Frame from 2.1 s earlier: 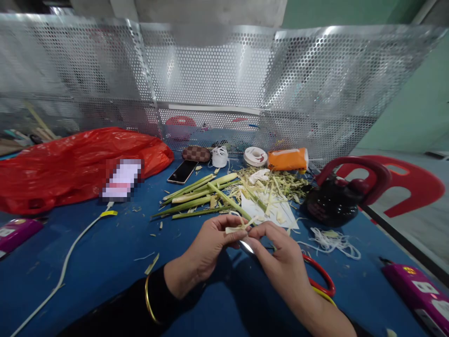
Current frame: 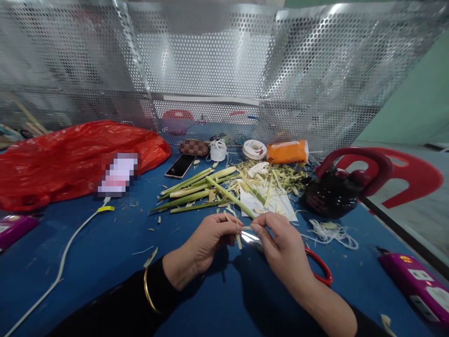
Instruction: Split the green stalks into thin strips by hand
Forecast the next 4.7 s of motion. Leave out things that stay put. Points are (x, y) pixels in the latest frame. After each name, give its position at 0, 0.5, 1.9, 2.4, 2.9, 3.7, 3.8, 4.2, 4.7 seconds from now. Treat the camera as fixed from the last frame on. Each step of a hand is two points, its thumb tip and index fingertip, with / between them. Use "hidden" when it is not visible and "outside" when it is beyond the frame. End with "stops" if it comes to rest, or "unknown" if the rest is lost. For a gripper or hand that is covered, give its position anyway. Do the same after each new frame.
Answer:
thin pale folded stalk strips: (239, 230) (243, 236) (245, 234) (233, 218) (232, 212) (228, 222) (228, 223) (226, 229) hidden
wide pale green stalk strip: hidden hidden hidden hidden hidden (267, 176) (263, 178) (249, 202) (251, 197)
left hand: (245, 230)/(243, 227) (251, 232)/(254, 238) (253, 230)/(250, 238) (234, 206)/(232, 224) (231, 214)/(228, 209) (245, 198)/(247, 196) (261, 203)/(257, 200) (250, 203)/(248, 212) (252, 212)/(248, 219)
right hand: (255, 224)/(254, 234) (248, 223)/(250, 229) (277, 233)/(271, 229) unknown

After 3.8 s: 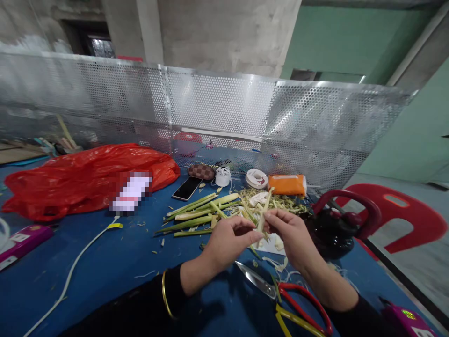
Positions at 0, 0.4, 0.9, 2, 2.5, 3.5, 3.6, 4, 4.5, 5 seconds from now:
thin pale folded stalk strips: (231, 253) (229, 259) hidden hidden hidden hidden hidden hidden (222, 257) hidden
wide pale green stalk strip: (265, 213) (251, 233) (253, 229) (259, 232) (260, 234) (256, 239) (256, 245) (258, 251) (231, 221) (255, 238)
left hand: (263, 237)/(259, 233) (253, 234)/(250, 243) (254, 244)/(250, 250) (252, 248)/(249, 250) (256, 248)/(252, 252) (252, 250)/(255, 259) (253, 254)/(256, 263) (255, 260)/(259, 268) (232, 220)/(234, 216) (260, 245)/(258, 241)
right hand: (263, 212)/(265, 224) (252, 225)/(254, 234) (246, 233)/(251, 239) (269, 212)/(271, 215) (264, 216)/(266, 219) (259, 222)/(258, 229) (258, 224)/(260, 232) (254, 227)/(255, 237) (281, 209)/(281, 209) (263, 220)/(259, 224)

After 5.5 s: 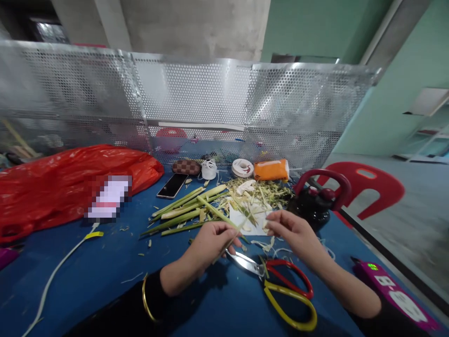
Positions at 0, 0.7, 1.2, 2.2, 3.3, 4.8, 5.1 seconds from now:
scissors with red and yellow handles: (267, 274) (282, 265) (274, 256) (267, 234) (276, 240) stops
wide pale green stalk strip: (241, 226) (229, 218) (239, 219) hidden (218, 219) (216, 219) (227, 220)
left hand: (241, 230)/(241, 239) (229, 222)/(228, 228) (233, 229)/(234, 238) unknown
right hand: (268, 224)/(268, 226) (291, 289)/(271, 254) (268, 277)/(262, 245) (274, 242)/(269, 232) (212, 246)/(210, 245) (229, 228)/(225, 232) (228, 218)/(233, 225)

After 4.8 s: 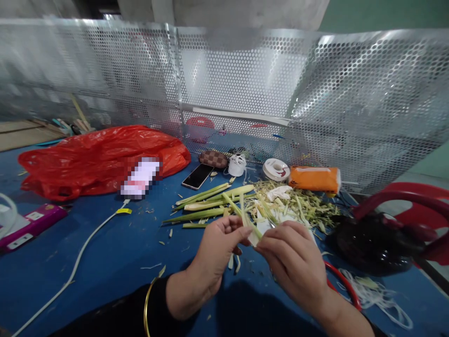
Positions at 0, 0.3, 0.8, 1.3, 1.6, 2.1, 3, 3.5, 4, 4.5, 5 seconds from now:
scissors with red and yellow handles: (335, 281) (335, 281) (302, 260) (308, 253) (315, 270) (308, 290) (299, 247) (329, 256) stops
wide pale green stalk strip: (249, 227) (264, 233) (241, 259) (243, 252) (241, 251) (245, 264) (250, 260) (260, 242) (257, 246) (254, 231) (254, 226)
left hand: (251, 225)/(246, 222) (262, 232)/(262, 229) (263, 236)/(256, 240) (259, 233)/(253, 238) (261, 230)/(253, 235) (270, 243)/(261, 246) (266, 239)/(261, 239) (269, 246)/(258, 242) (263, 238)/(259, 245) (261, 236)/(258, 250) (263, 240)/(259, 242)
right hand: (265, 243)/(260, 248) (267, 231)/(271, 241) (320, 275)/(307, 257) (325, 273)/(311, 238) (314, 293)/(301, 254) (298, 315)/(286, 267) (307, 252)/(300, 235) (260, 235)/(261, 243) (329, 209)/(324, 209) (273, 253)/(260, 251) (265, 241)/(263, 248)

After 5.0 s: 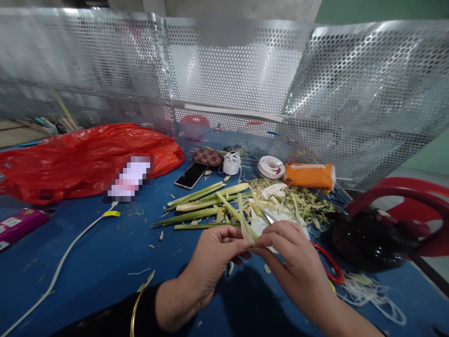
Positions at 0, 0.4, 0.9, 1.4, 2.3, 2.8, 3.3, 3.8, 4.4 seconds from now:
wide pale green stalk strip: (246, 227) (252, 230) (249, 228) (248, 228) (254, 230) (248, 229) (248, 229) (257, 230) (248, 230)
right hand: (258, 242)/(255, 250) (259, 244)/(263, 243) (257, 240)/(265, 244) (265, 243)/(255, 248) (260, 242)/(265, 244) (260, 242)/(261, 243) (264, 241)/(258, 249) (260, 241)/(261, 248) (259, 239)/(258, 241)

